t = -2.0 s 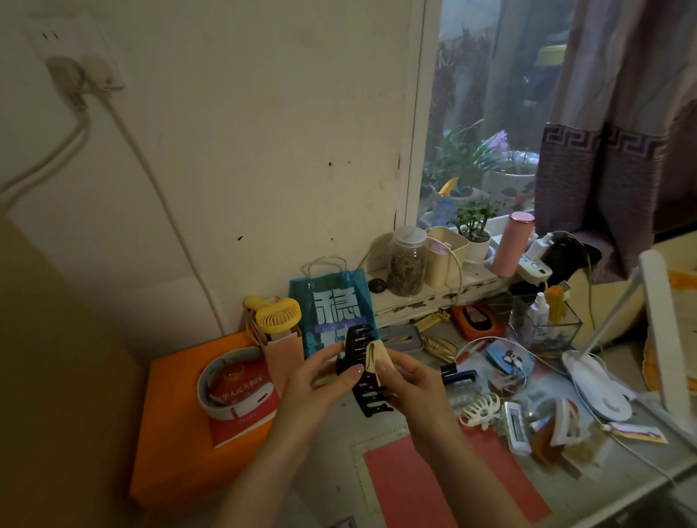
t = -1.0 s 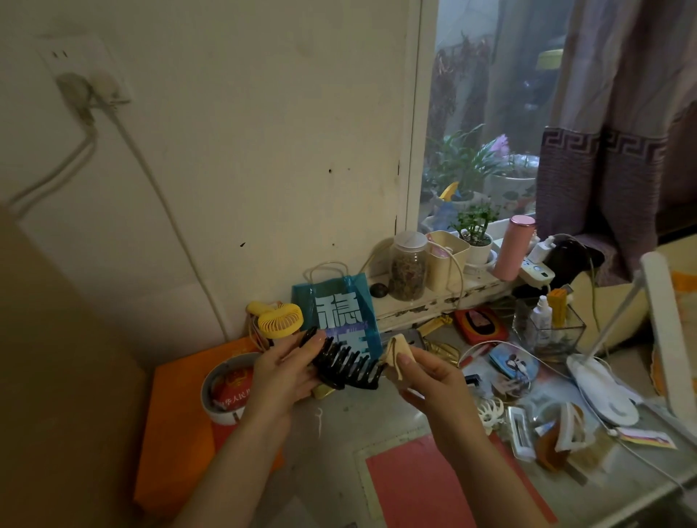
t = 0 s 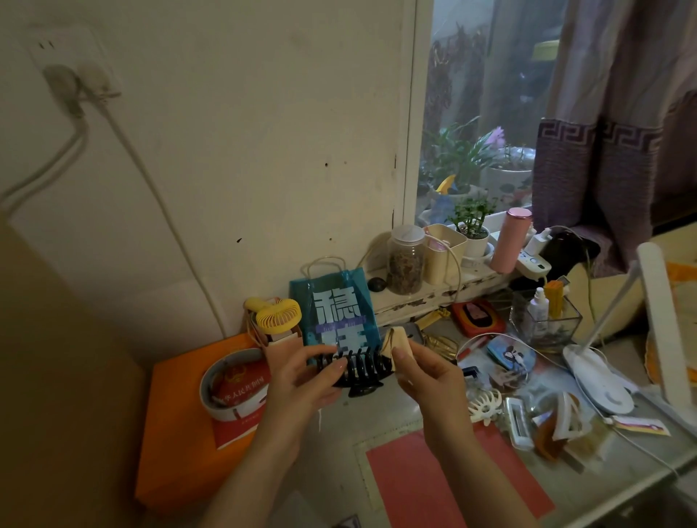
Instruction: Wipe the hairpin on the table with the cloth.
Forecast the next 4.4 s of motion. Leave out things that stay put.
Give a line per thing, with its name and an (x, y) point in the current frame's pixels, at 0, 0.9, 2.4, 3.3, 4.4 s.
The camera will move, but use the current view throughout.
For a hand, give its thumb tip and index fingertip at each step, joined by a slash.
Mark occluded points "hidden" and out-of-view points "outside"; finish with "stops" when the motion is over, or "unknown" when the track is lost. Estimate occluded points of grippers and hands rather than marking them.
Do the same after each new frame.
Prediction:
black toothed claw hair clip: (359, 369) (360, 372) (359, 387) (363, 390) (339, 375)
folded beige cloth: (396, 345) (391, 350) (387, 360) (388, 361) (370, 377)
left hand: (342, 364)/(339, 347) (346, 373)/(342, 358) (358, 389)/(355, 363) (366, 400)/(363, 374) (345, 377)/(338, 358)
right hand: (394, 351)/(392, 337) (389, 351)/(391, 337) (387, 356)/(381, 348) (383, 362)/(371, 357) (373, 371)/(358, 373)

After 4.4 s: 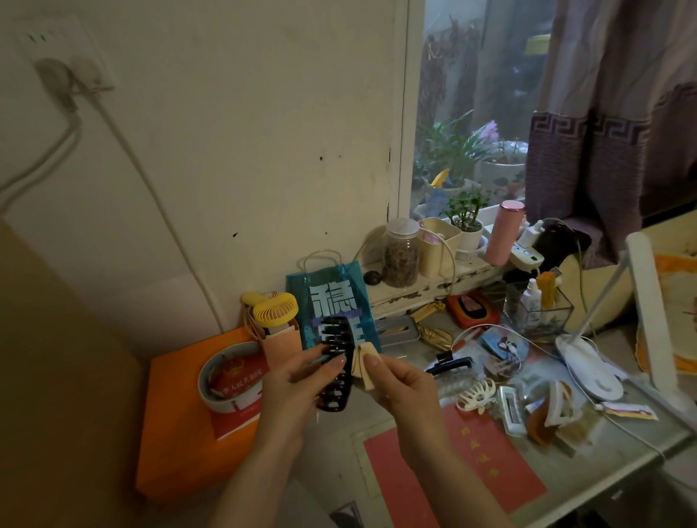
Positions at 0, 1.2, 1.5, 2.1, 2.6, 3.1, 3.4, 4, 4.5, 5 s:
black toothed claw hair clip: (335, 363) (336, 366) (338, 368) (327, 353) (338, 368) (337, 364) (326, 357) (340, 372) (341, 375) (335, 377)
folded beige cloth: (365, 364) (375, 355) (364, 359) (359, 378) (365, 360) (368, 363) (382, 361) (371, 371) (372, 372) (389, 370)
left hand: (341, 364)/(334, 345) (337, 360)/(331, 347) (338, 365)/(331, 350) (322, 352)/(317, 338) (336, 364)/(333, 351) (347, 371)/(336, 348) (327, 362)/(320, 339) (332, 377)/(337, 359) (354, 376)/(352, 359) (343, 374)/(338, 360)
right hand: (369, 358)/(353, 360) (376, 347)/(365, 350) (361, 354)/(351, 355) (360, 371)/(349, 377) (362, 353)/(354, 354) (366, 357)/(356, 357) (386, 355)/(374, 352) (364, 364)/(354, 362) (364, 369)/(360, 361) (387, 362)/(378, 361)

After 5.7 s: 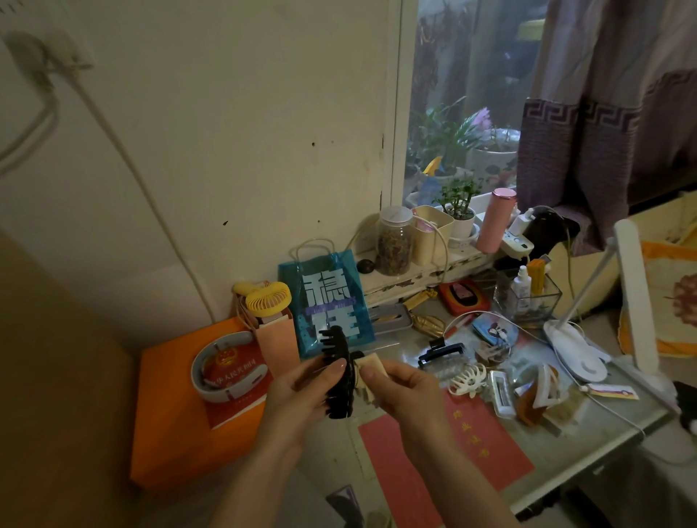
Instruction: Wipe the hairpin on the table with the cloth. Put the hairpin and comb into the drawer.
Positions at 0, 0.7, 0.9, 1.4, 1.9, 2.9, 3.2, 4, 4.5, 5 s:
black toothed claw hair clip: (340, 371) (347, 378) (350, 379) (374, 384) (449, 392) (470, 412) (471, 416) (479, 425) stops
folded beige cloth: (369, 376) (375, 371) (378, 374) (402, 403) (511, 388) (533, 378) (538, 388) (551, 397) (543, 381) (505, 384)
left hand: (345, 369)/(339, 357) (358, 383)/(351, 361) (360, 382)/(352, 362) (381, 384)/(375, 368) (463, 401)/(450, 381) (490, 423)/(470, 399) (491, 424)/(467, 403) (478, 418)/(465, 406) (478, 392)/(462, 387) (498, 373)/(493, 372)
right hand: (363, 372)/(357, 366) (369, 366)/(362, 366) (373, 370)/(364, 370) (399, 392)/(393, 398) (505, 378)/(500, 382) (526, 373)/(523, 375) (530, 383)/(529, 385) (543, 390)/(538, 392) (534, 374)/(529, 376) (492, 377)/(492, 382)

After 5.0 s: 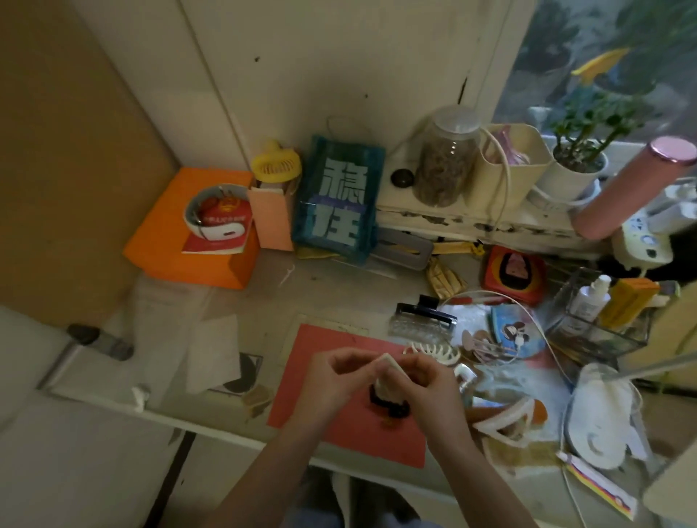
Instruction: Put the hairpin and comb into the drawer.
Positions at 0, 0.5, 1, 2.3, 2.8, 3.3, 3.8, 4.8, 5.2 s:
folded beige cloth: (388, 378) (254, 349) (117, 375) (173, 365) stops
left hand: (388, 362)/(386, 357) (239, 330)/(247, 327) (104, 360)/(101, 355) (163, 350)/(154, 349) (155, 352)/(156, 347) (146, 396)/(149, 363) (129, 469)/(123, 433) (149, 448)/(143, 424) (130, 415)/(128, 401)
right hand: (382, 361)/(384, 367) (264, 333)/(259, 337) (131, 360)/(125, 354) (186, 357)/(186, 354) (189, 362)/(198, 356) (166, 400)/(191, 375) (162, 465)/(176, 426) (167, 464)/(176, 437) (159, 445)/(170, 419)

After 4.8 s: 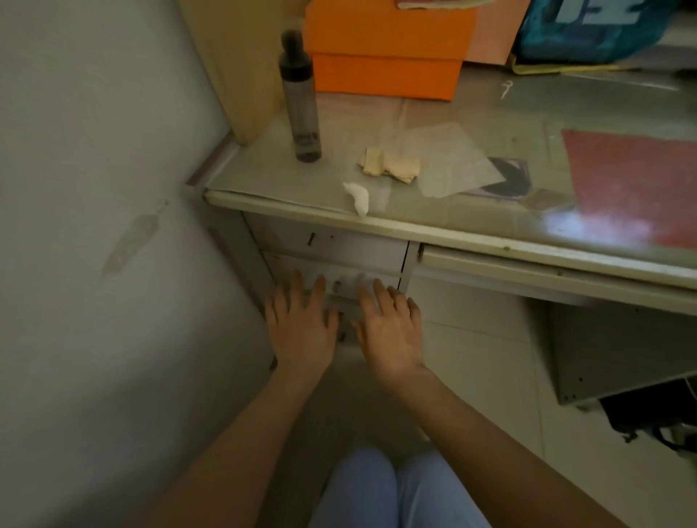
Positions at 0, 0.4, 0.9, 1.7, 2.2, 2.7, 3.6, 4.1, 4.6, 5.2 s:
white desk drawer: (329, 246) (329, 246) (322, 247) (308, 266) (306, 265) (295, 292) (284, 329) (286, 327) (285, 305) (285, 305)
left hand: (331, 310)/(317, 279) (303, 261)/(292, 249) (313, 237)/(312, 239) (303, 273)/(297, 269) (289, 265)/(266, 262) (265, 272)/(204, 257) (239, 318)/(186, 311) (246, 319)/(186, 311) (323, 322)/(286, 262) (533, 236)/(537, 174)
right hand: (356, 337)/(365, 301) (348, 305)/(360, 270) (365, 299)/(378, 267) (362, 289)/(401, 258) (366, 271)/(388, 260) (374, 303)/(382, 304) (359, 370)/(375, 384) (359, 376)/(374, 380) (375, 366)/(402, 314) (580, 269)/(616, 213)

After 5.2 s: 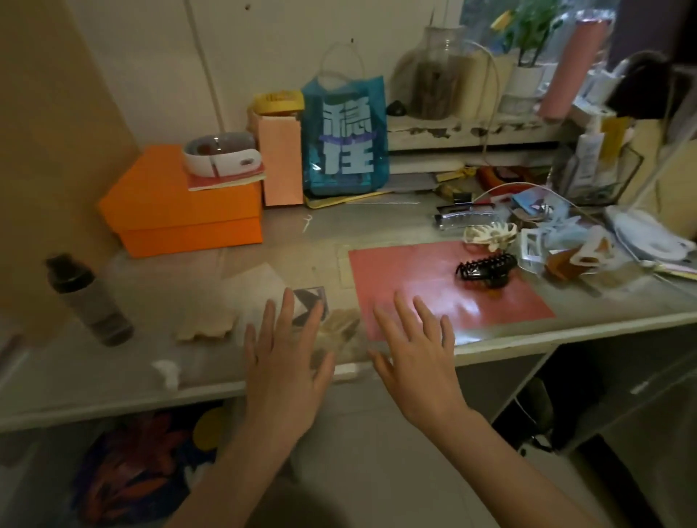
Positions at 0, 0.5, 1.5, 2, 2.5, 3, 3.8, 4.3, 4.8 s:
black and clear rectangular hair clip: (465, 214) (465, 214) (465, 214) (465, 214) (468, 210) (459, 180) (310, 287) (139, 459) (118, 477)
left hand: (330, 353)/(316, 305) (422, 271)/(410, 237) (482, 226)/(463, 204) (459, 215)/(443, 197) (459, 204)/(445, 194) (455, 181)/(441, 166) (291, 296)/(268, 265) (95, 481)/(91, 443) (71, 508)/(74, 453)
right hand: (374, 367)/(381, 317) (491, 289)/(508, 237) (518, 194)/(515, 175) (489, 204)/(489, 190) (485, 201)/(482, 187) (485, 174)/(481, 160) (340, 267)/(335, 246) (155, 465)/(176, 420) (141, 493)/(156, 447)

